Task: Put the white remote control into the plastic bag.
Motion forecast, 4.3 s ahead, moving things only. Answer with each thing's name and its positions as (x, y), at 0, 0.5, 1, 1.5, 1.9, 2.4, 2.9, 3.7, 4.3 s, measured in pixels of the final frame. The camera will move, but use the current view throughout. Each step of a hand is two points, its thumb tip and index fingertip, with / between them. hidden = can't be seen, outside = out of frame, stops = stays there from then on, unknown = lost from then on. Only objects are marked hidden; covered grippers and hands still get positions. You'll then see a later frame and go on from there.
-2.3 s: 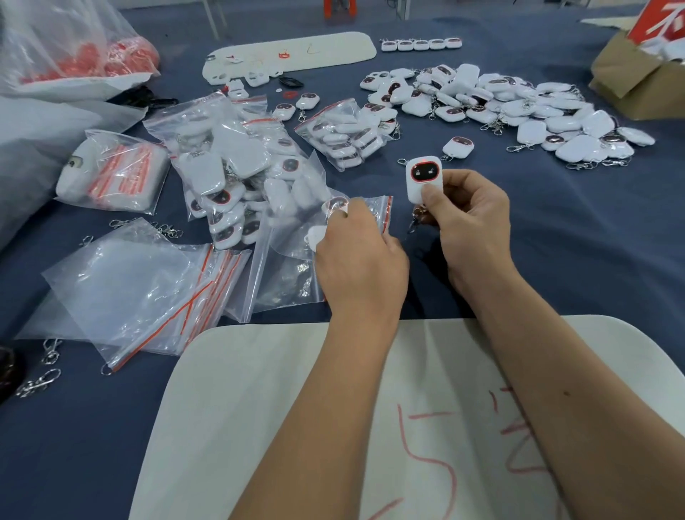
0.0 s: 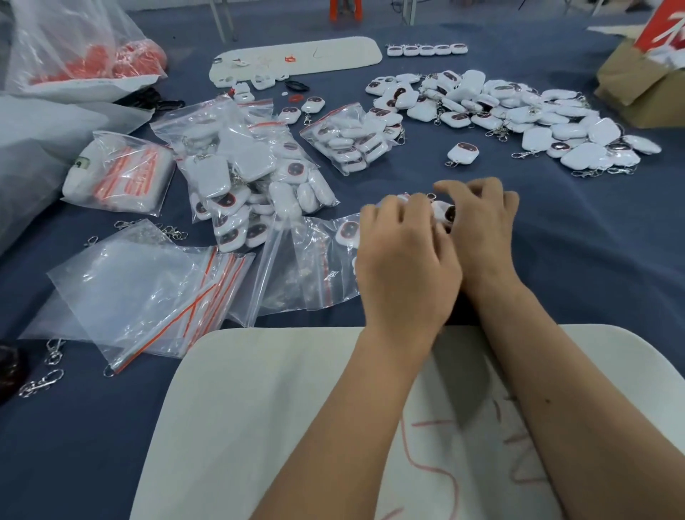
clear zip bag with red seal: (348, 244) (326, 246) (326, 246) (326, 246) (326, 246) (326, 246) (326, 246) (327, 248) (352, 241)
white keychain remote control: (444, 212) (442, 199) (431, 210) (417, 216) (421, 216) (408, 207) (430, 202) (436, 197) (467, 178)
left hand: (426, 223)/(424, 228) (381, 249)/(397, 228) (411, 211)/(418, 216) (411, 214)/(418, 213) (408, 214)/(413, 214) (395, 206)/(399, 203) (395, 218)/(396, 211) (392, 226)/(390, 221) (433, 236)/(428, 241)
right hand: (443, 213)/(439, 186) (433, 204)/(434, 178) (434, 208)/(430, 199) (415, 220)/(414, 214) (422, 221)/(418, 214) (416, 219)/(411, 216) (433, 210)/(425, 209) (436, 208)/(429, 208) (471, 195)/(469, 185)

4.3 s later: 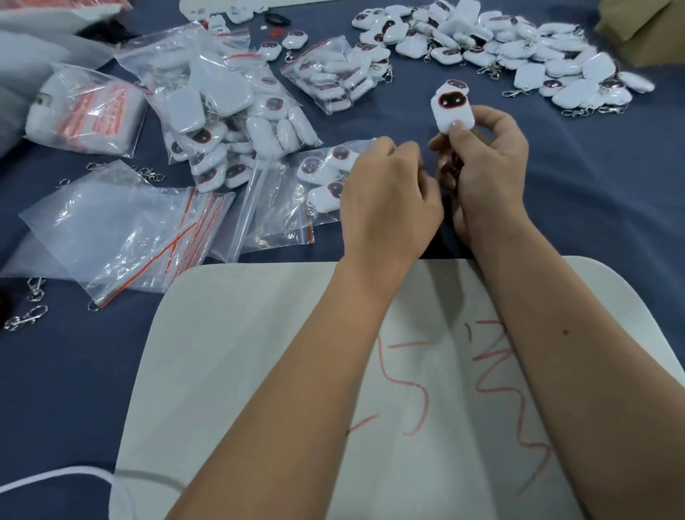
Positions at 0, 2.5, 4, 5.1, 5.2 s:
clear zip bag with red seal: (334, 180) (335, 187) (334, 182) (323, 191) (323, 191)
white keychain remote control: (453, 110) hidden hidden (358, 200) hidden
white keychain remote control: (455, 87) (455, 87) (417, 123) (457, 148) (452, 151)
left hand: (416, 171)/(410, 177) (454, 155)/(440, 188) (416, 173)/(414, 184) (434, 161)/(430, 173) (415, 155)/(413, 165)
right hand: (456, 129)/(454, 118) (428, 145)/(408, 169) (417, 139)/(416, 112) (459, 136)/(447, 132) (457, 136)/(440, 136)

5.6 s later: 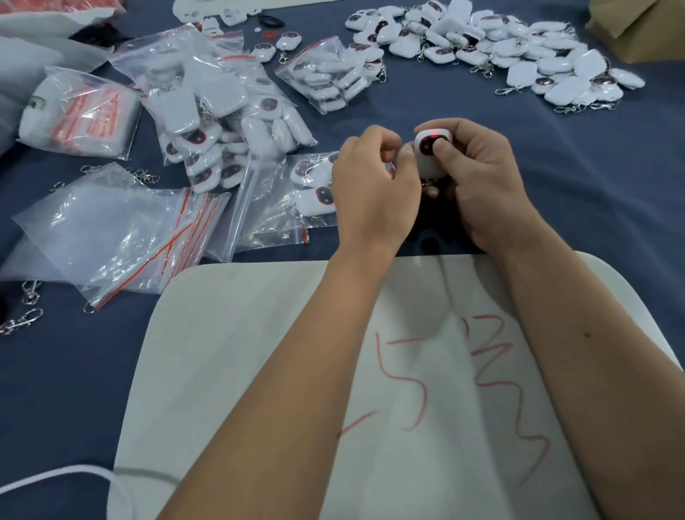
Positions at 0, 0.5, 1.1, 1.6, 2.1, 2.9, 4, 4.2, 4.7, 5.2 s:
clear zip bag with red seal: (317, 189) (317, 189) (317, 189) (317, 189) (318, 208) (313, 217) (312, 216) (313, 212) (334, 213) (358, 213)
white keychain remote control: (431, 152) (426, 151) (421, 150) (414, 149) (462, 192) (444, 192) (442, 187) (437, 198) (428, 184) (410, 192)
left hand: (399, 149)/(401, 150) (408, 144)/(408, 143) (410, 146)/(410, 147) (402, 146)/(401, 151) (408, 195)/(382, 168) (400, 198)/(399, 202) (399, 209)/(373, 202) (379, 202)/(377, 210) (413, 166)/(410, 202) (244, 163)/(277, 166)
right hand: (432, 143)/(417, 138) (429, 146)/(410, 143) (426, 149)/(412, 143) (422, 156)/(403, 145) (462, 191)/(450, 184) (435, 202)/(440, 171) (452, 180)/(456, 187) (440, 186)/(445, 191) (426, 193)/(422, 177) (436, 203)/(444, 189)

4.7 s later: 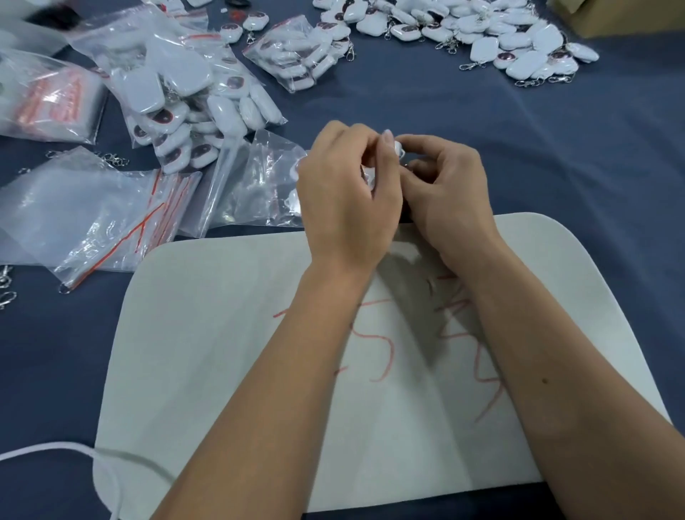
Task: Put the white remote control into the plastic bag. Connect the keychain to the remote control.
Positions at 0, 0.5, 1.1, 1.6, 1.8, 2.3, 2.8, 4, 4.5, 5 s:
clear zip bag with red seal: (300, 182) (327, 185) (327, 184) (326, 184) (323, 182) (315, 181) (307, 178) (309, 186) stops
white keychain remote control: (392, 153) (373, 161) (368, 162) (362, 166) (362, 165) (362, 166) (332, 165) hidden hidden hidden
white keychain remote control: (527, 65) (527, 65) (527, 65) (527, 65) (527, 65) (527, 65) (527, 65) (419, 126) (410, 145) (403, 149)
left hand: (373, 134)/(372, 168) (211, 137)/(243, 138) (223, 150)/(244, 146) (280, 139)/(292, 147) (250, 149)/(224, 129) (333, 147)/(341, 147) (412, 152)/(407, 158) (383, 132)/(384, 146) (401, 137)/(397, 145) (395, 139)/(395, 137)
right hand: (390, 163)/(386, 148) (401, 173)/(407, 159) (398, 177)/(400, 164) (392, 179)/(395, 167) (394, 179)/(395, 168) (386, 175)/(373, 170) (453, 94)/(442, 90) (416, 125)/(416, 121) (403, 149)/(407, 127) (405, 155)/(401, 138)

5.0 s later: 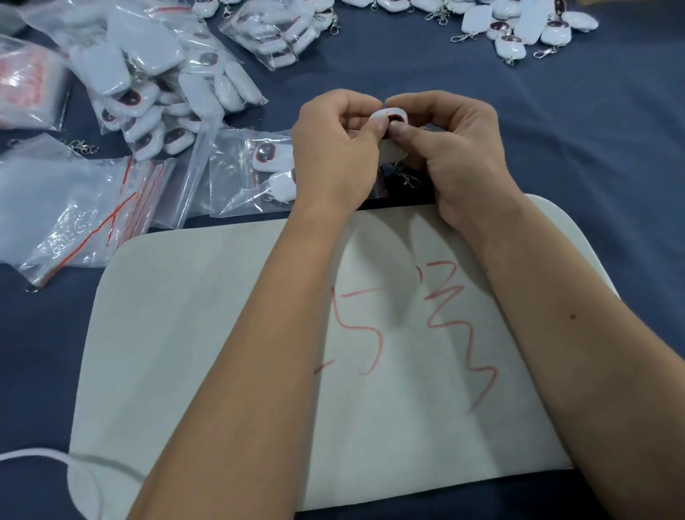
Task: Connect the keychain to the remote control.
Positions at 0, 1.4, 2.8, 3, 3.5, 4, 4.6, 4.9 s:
clear zip bag with red seal: (274, 172) (274, 172) (274, 172) (274, 172) (281, 166) (292, 160) (298, 161) (301, 162)
white keychain remote control: (390, 127) (387, 122) (445, 91) (431, 93) (390, 131) hidden hidden hidden
left hand: (382, 117)/(381, 114) (382, 109)/(373, 109) (428, 114)/(422, 126) (375, 145)/(363, 119) (357, 119)/(351, 119) (380, 114)/(375, 115) (376, 117)/(372, 118) (384, 124)/(380, 126)
right hand: (393, 134)/(389, 115) (388, 138)/(381, 113) (453, 92)/(460, 98) (438, 103)/(443, 98) (401, 109)/(404, 127) (374, 128)/(369, 151) (383, 129)/(369, 135) (397, 130)/(383, 125)

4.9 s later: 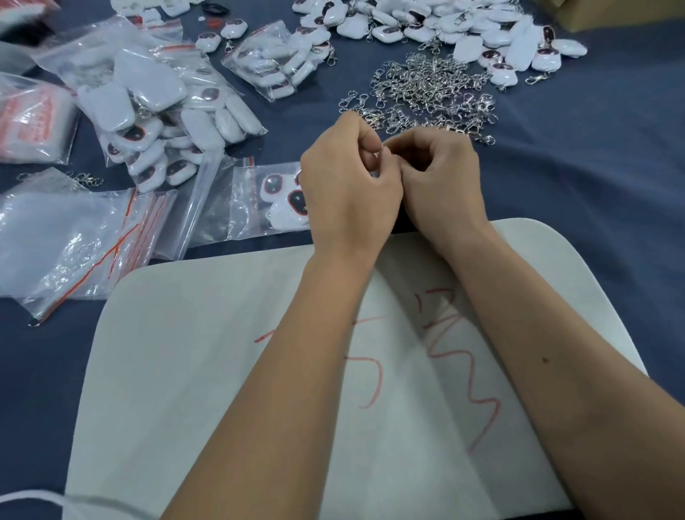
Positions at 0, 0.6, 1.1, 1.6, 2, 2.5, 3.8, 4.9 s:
white keychain remote control: (502, 75) (502, 75) (499, 81) (444, 100) (381, 137) (383, 141) (376, 135) (405, 128)
left hand: (380, 155)/(376, 157) (375, 164)/(378, 164) (375, 144)/(369, 140) (364, 119)/(369, 139) (377, 134)/(369, 142) (378, 135)/(372, 142) (367, 134)/(364, 142) (382, 157)/(360, 144)
right hand: (393, 159)/(379, 155) (457, 102)/(440, 103) (498, 87)/(491, 81) (403, 121)/(433, 84) (386, 158)/(387, 124) (392, 142)/(385, 132) (381, 152)/(378, 133) (403, 140)/(402, 125)

